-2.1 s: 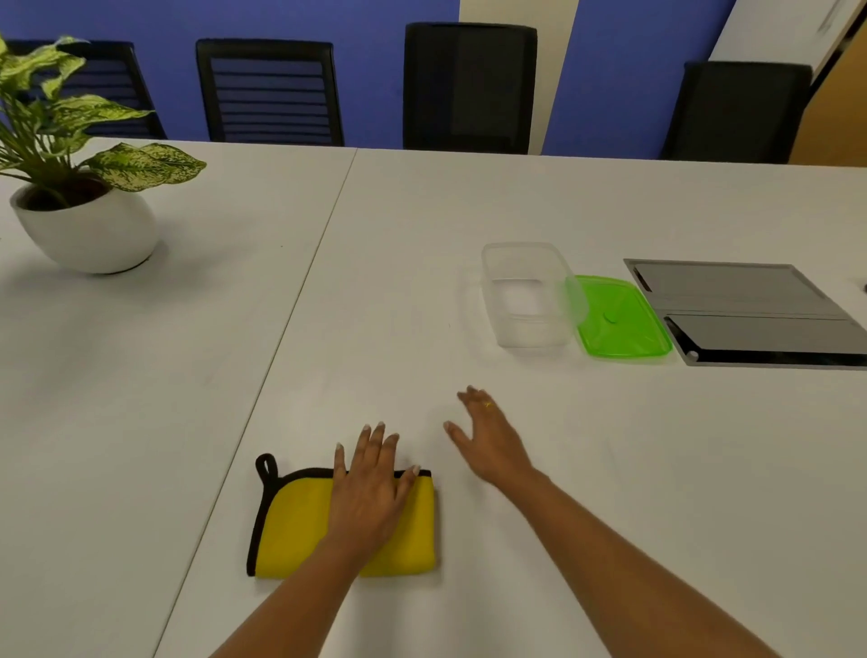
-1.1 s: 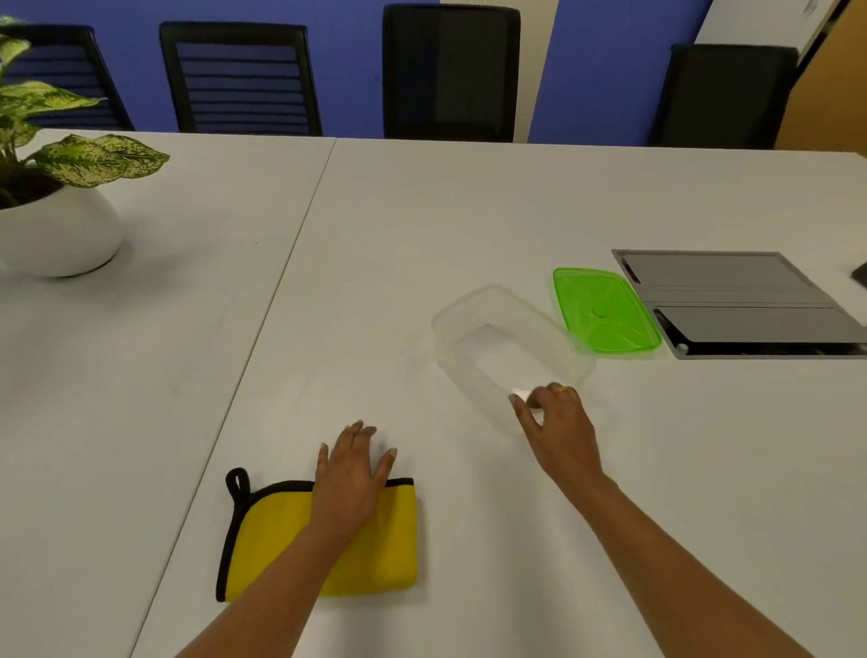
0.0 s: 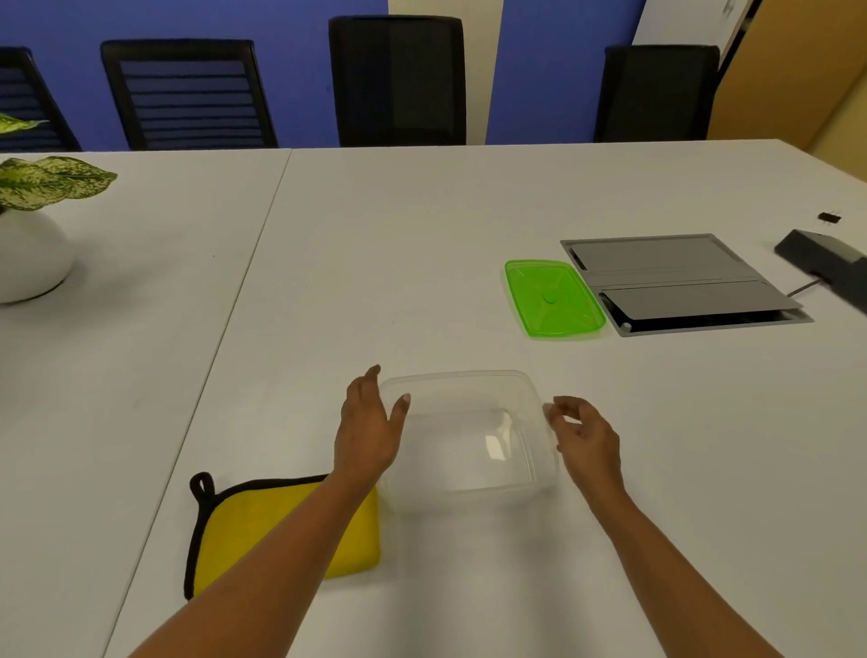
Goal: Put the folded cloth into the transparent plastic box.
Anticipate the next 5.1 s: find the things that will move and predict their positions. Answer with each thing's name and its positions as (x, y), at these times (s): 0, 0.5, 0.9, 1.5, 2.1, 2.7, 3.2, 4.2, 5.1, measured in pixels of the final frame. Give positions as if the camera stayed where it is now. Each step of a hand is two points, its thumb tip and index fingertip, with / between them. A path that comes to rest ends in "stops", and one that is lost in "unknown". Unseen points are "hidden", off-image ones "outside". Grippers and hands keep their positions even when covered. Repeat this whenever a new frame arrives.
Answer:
folded yellow cloth with black trim: (284, 533) (284, 533) (284, 533) (284, 533) (284, 533) (284, 533) (301, 530) (299, 533) (510, 461)
transparent plastic box: (466, 438) (468, 440) (466, 441) (473, 441) (495, 460) (521, 473) (438, 495) stops
green plastic lid: (553, 298) (553, 298) (553, 298) (583, 396) (623, 459) (640, 466) stops
left hand: (403, 391)/(375, 363) (420, 401)/(387, 363) (420, 403)/(387, 363) (392, 416)/(395, 374) (422, 474)/(406, 440) (442, 482)/(419, 448) (258, 531)/(241, 514) (240, 541)/(207, 543) (442, 470)/(423, 460)
right hand: (548, 407)/(551, 402) (530, 366)/(540, 335) (518, 359)/(535, 330) (576, 457)/(578, 463) (625, 500)/(617, 498) (626, 506)/(629, 500) (384, 541)/(390, 508) (357, 517)/(371, 511) (579, 439)/(574, 445)

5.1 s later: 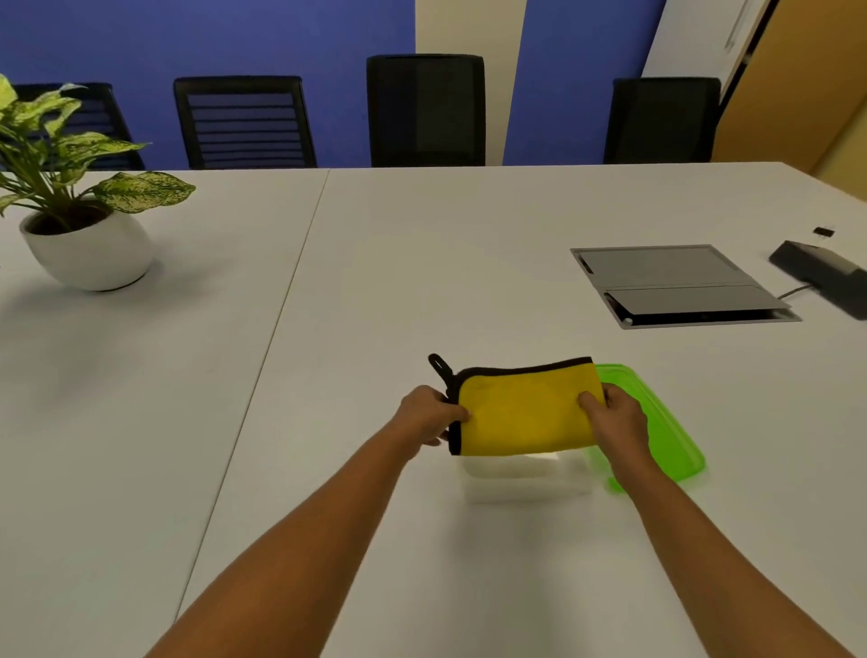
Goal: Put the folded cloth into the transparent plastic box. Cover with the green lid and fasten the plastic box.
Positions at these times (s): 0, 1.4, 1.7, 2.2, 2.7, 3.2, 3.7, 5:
folded yellow cloth with black trim: (526, 410) (463, 453) (462, 455) (459, 459) (460, 459) (459, 458) (459, 458) (446, 454)
green plastic lid: (642, 426) (642, 426) (642, 426) (642, 426) (642, 426) (642, 426) (642, 426) (599, 420)
left hand: (470, 411)/(454, 409) (404, 438)/(407, 429) (406, 421)/(426, 387) (409, 465)/(414, 416) (408, 462)/(415, 416) (452, 482)/(450, 431) (451, 480)/(448, 430) (435, 433)/(428, 419)
right hand: (583, 394)/(578, 400) (523, 436)/(516, 445) (514, 427)/(494, 416) (495, 488)/(490, 441) (495, 486)/(488, 441) (464, 477)/(454, 431) (461, 479)/(451, 431) (574, 455)/(574, 438)

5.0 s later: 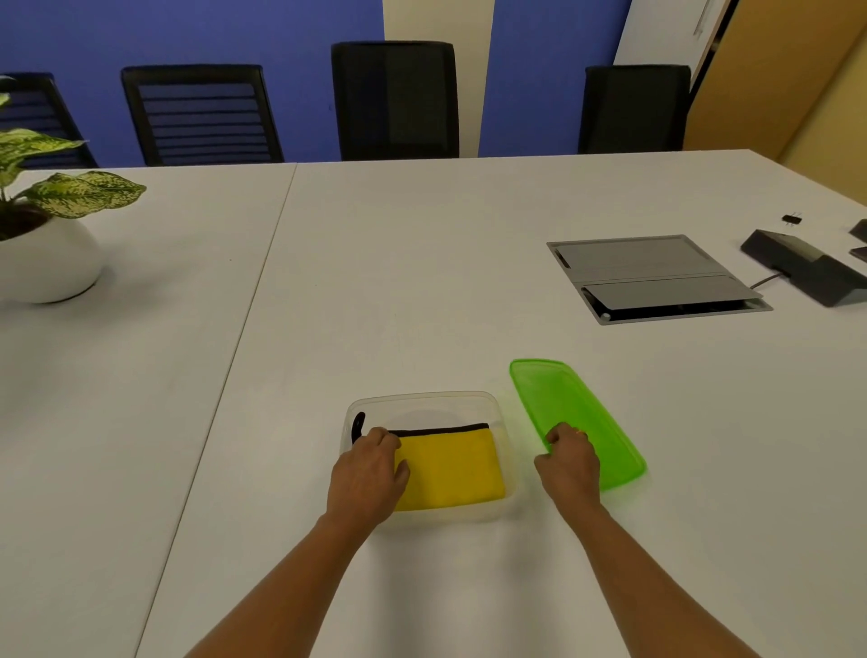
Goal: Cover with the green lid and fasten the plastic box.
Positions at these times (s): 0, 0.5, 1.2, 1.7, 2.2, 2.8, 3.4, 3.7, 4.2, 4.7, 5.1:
green plastic lid: (576, 422) (441, 366) (407, 404) (420, 446) (415, 437) (419, 448) stops
left hand: (407, 447)/(399, 431) (382, 397)/(357, 353) (309, 397)/(311, 385) (328, 435)/(327, 431) (332, 417)/(325, 416) (333, 431)/(327, 431) (335, 423)/(327, 424) (333, 422)/(327, 423) (332, 425)/(327, 425) (332, 425)/(325, 433) (333, 428)/(328, 451)
right hand: (551, 461)/(551, 442) (488, 363)/(478, 344) (482, 389)/(492, 349) (492, 437)/(503, 409) (484, 432)/(501, 412) (487, 441)/(503, 422) (488, 424)/(502, 413) (488, 416)/(499, 411) (493, 415)/(498, 408) (493, 410)/(495, 445) (491, 410)/(495, 456)

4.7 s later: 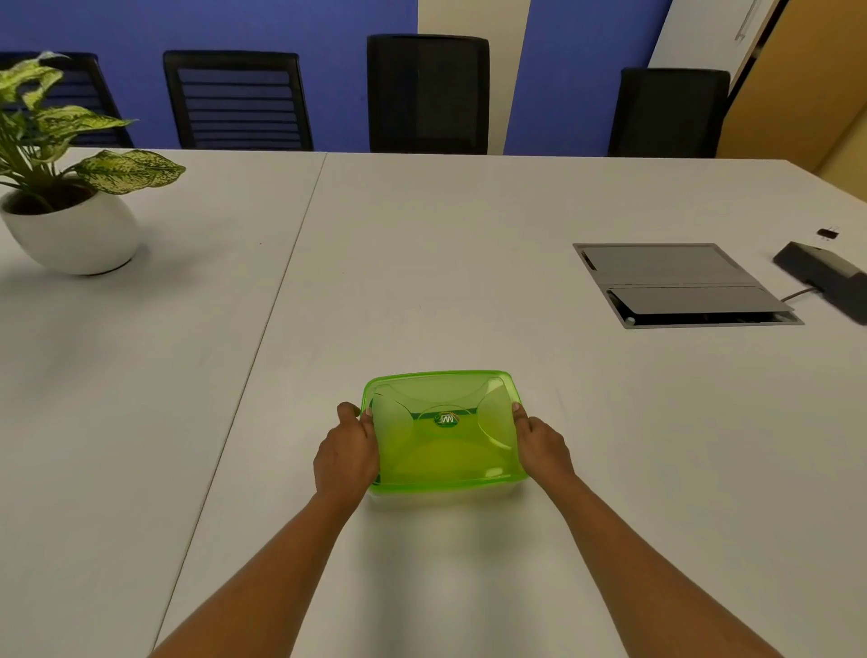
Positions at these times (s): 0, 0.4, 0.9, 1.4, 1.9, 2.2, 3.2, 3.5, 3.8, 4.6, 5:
left hand: (361, 408)/(352, 416) (361, 412)/(354, 433) (366, 409)/(355, 423) (390, 391)/(364, 394) (386, 390)/(363, 399) (387, 389)/(364, 395) (392, 389)/(365, 396) (374, 400)/(350, 421) (370, 415)/(345, 445) (366, 418)/(363, 435) (370, 412)/(364, 418)
right hand: (517, 405)/(517, 439) (516, 404)/(517, 450) (517, 406)/(519, 453) (516, 409)/(520, 457) (514, 408)/(518, 434) (499, 374)/(504, 407) (511, 424)/(523, 459) (511, 420)/(519, 455) (510, 415)/(515, 453) (522, 414)/(518, 456) (524, 430)/(541, 451)

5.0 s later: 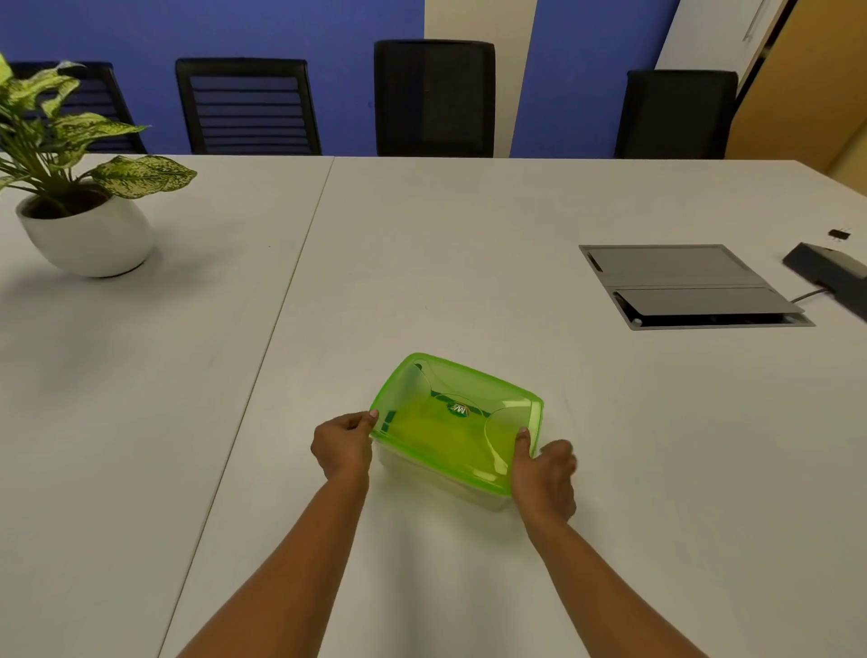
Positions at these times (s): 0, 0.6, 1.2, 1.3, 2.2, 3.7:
transparent plastic box: (454, 434) (425, 515) (427, 523) (428, 524) (421, 510) (437, 417)
green plastic lid: (457, 421) (426, 508) (428, 518) (429, 519) (421, 504) (438, 403)
left hand: (376, 411)/(370, 417) (402, 395)/(407, 397) (425, 394)/(420, 410) (429, 394)/(424, 415) (427, 398)/(411, 413) (423, 404)/(401, 368)
right hand: (529, 430)/(546, 451) (441, 414)/(458, 389) (440, 400)/(460, 428) (437, 398)/(452, 435) (454, 392)/(457, 420) (447, 404)/(457, 368)

